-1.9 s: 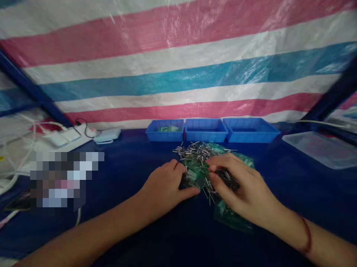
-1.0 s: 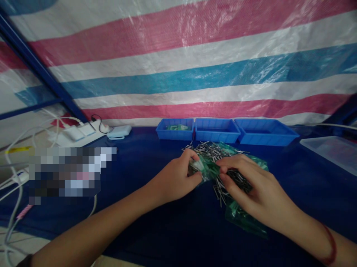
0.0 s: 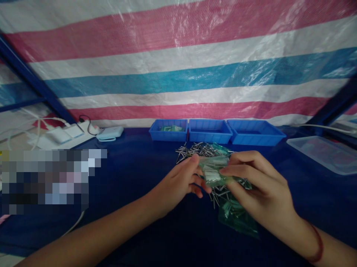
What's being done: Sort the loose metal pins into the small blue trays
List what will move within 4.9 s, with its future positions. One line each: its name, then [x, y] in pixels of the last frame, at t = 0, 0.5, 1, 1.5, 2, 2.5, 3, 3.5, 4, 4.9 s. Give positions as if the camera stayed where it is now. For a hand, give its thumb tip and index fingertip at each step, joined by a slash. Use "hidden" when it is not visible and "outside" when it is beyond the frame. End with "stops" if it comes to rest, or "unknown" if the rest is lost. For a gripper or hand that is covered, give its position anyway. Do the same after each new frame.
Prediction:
small green plastic bag of pins: [214, 171] [211, 169] [213, 164] [173, 123] [171, 129] [171, 129] [171, 129] [171, 129] [171, 129] hidden
small green plastic bag of pins: [238, 217] [238, 217] [238, 217] [238, 217] [249, 215] [214, 162] [220, 159] [230, 163] [223, 172] [169, 128]
left hand: [201, 156]/[214, 167] [205, 169]/[207, 169] [203, 177]/[215, 160] [172, 121]/[173, 119] [259, 244]/[242, 225] [205, 156]/[206, 158] [215, 164]/[212, 164] [229, 167]/[225, 166] [213, 165]/[226, 165] [218, 196]/[221, 184]
right hand: [228, 175]/[223, 178] [229, 171]/[219, 157] [220, 167]/[220, 154] [224, 166]/[223, 144] [228, 154]/[230, 142] [231, 153]/[228, 171] [223, 168]/[225, 174] [239, 162]/[229, 145] [228, 162]/[220, 155] [186, 127]/[182, 122]

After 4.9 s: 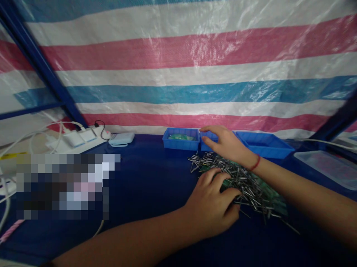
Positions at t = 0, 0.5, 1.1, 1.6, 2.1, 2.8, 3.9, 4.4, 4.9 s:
small green plastic bag of pins: [261, 185] [261, 185] [267, 170] [250, 189] [246, 182] [230, 178] [181, 136] stops
small green plastic bag of pins: [232, 159] [232, 159] [232, 159] [232, 159] [232, 159] [232, 159] [232, 159] [231, 159] [241, 154]
left hand: [239, 207]/[240, 194] [232, 197]/[241, 194] [231, 197]/[241, 193] [247, 196]/[244, 184] [236, 185]/[238, 171] [231, 176]/[236, 178] [219, 178]/[233, 173] [223, 181]/[236, 179] [224, 175]/[225, 159]
right hand: [203, 137]/[198, 132] [261, 171]/[260, 172] [260, 158]/[260, 159] [259, 191]/[257, 184] [266, 184]/[263, 181] [263, 194]/[256, 166] [237, 140]/[234, 143] [240, 159]/[238, 161] [258, 151]/[258, 154]

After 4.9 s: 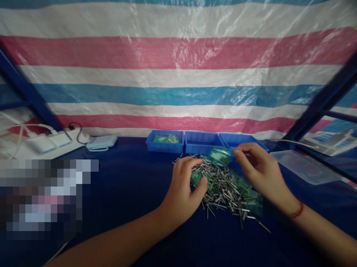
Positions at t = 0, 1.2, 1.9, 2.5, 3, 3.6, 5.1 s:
small green plastic bag of pins: [219, 156] [208, 168] [215, 177] [176, 137] [176, 137] [176, 137] hidden
small green plastic bag of pins: [243, 185] [243, 185] [243, 183] [243, 182] [240, 175] [219, 173] [174, 138]
left hand: [203, 179]/[204, 163] [210, 172]/[208, 176] [211, 179]/[207, 161] [171, 140]/[169, 131] [205, 177]/[213, 171] [216, 177]/[214, 181] [160, 139]/[148, 131]
right hand: [234, 153]/[235, 156] [233, 179]/[226, 168] [225, 176]/[220, 167] [241, 186]/[241, 178] [242, 172]/[234, 167] [225, 182]/[222, 172] [255, 198]/[250, 188]

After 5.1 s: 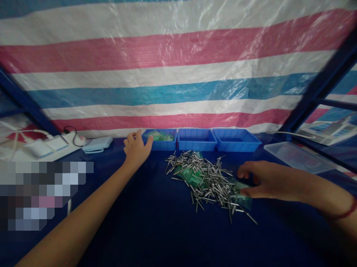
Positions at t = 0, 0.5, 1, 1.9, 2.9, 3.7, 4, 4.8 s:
small green plastic bag of pins: [241, 193] [240, 184] [204, 165] [205, 165] [162, 136] [166, 137] [160, 136] [160, 136]
small green plastic bag of pins: [190, 176] [190, 176] [190, 176] [190, 176] [190, 176] [190, 176] [191, 177] [198, 166]
left hand: [151, 138]/[141, 130] [171, 149]/[169, 137] [206, 174]/[206, 175] [206, 168]/[201, 172] [163, 143]/[161, 134] [175, 146]/[171, 137] [189, 178]/[185, 173] [190, 157]/[190, 160]
right hand: [244, 191]/[240, 182] [243, 179]/[240, 177] [214, 167]/[220, 167] [220, 167]/[209, 169] [209, 178]/[204, 177] [207, 182]/[201, 185] [209, 180]/[204, 184] [209, 173]/[210, 169]

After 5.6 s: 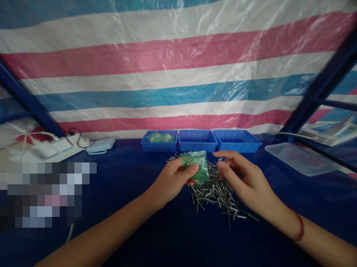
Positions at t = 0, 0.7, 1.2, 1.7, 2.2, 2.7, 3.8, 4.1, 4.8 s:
small green plastic bag of pins: [195, 167] [203, 164] [162, 138] stops
small green plastic bag of pins: hidden hidden [194, 176] [194, 176] [193, 176] [194, 177] [203, 166] [204, 166] [195, 164]
left hand: [201, 166]/[203, 170] [202, 170]/[203, 157] [161, 142]/[158, 136] [192, 170]/[194, 169] [190, 169]/[195, 169] [190, 169]/[195, 166] [204, 170]/[202, 170] [203, 168]/[205, 166] [196, 164]/[193, 162]
right hand: [218, 166]/[211, 157] [214, 167]/[212, 166] [205, 189]/[198, 191] [200, 196]/[193, 192] [198, 193]/[194, 186] [200, 191]/[194, 182] [207, 173]/[213, 182] [211, 175]/[208, 175] [219, 169]/[216, 158]

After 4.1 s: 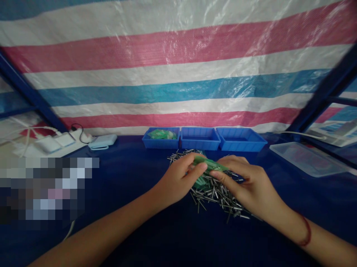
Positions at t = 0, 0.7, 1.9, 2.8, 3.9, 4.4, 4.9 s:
small green plastic bag of pins: [208, 164] [198, 162] [176, 136] [168, 135] [165, 135] stops
small green plastic bag of pins: [201, 182] [201, 182] [201, 182] [201, 182] [201, 182] [194, 178] [186, 167]
left hand: [205, 166]/[208, 164] [199, 161]/[196, 160] [175, 139]/[178, 133] [173, 142]/[174, 132] [198, 173]/[192, 173] [198, 174]/[199, 175] [190, 155]/[198, 150]
right hand: [214, 174]/[211, 173] [223, 168]/[220, 156] [219, 174]/[217, 164] [207, 186]/[199, 178] [207, 191]/[197, 190] [205, 191]/[199, 192] [206, 180]/[204, 162]

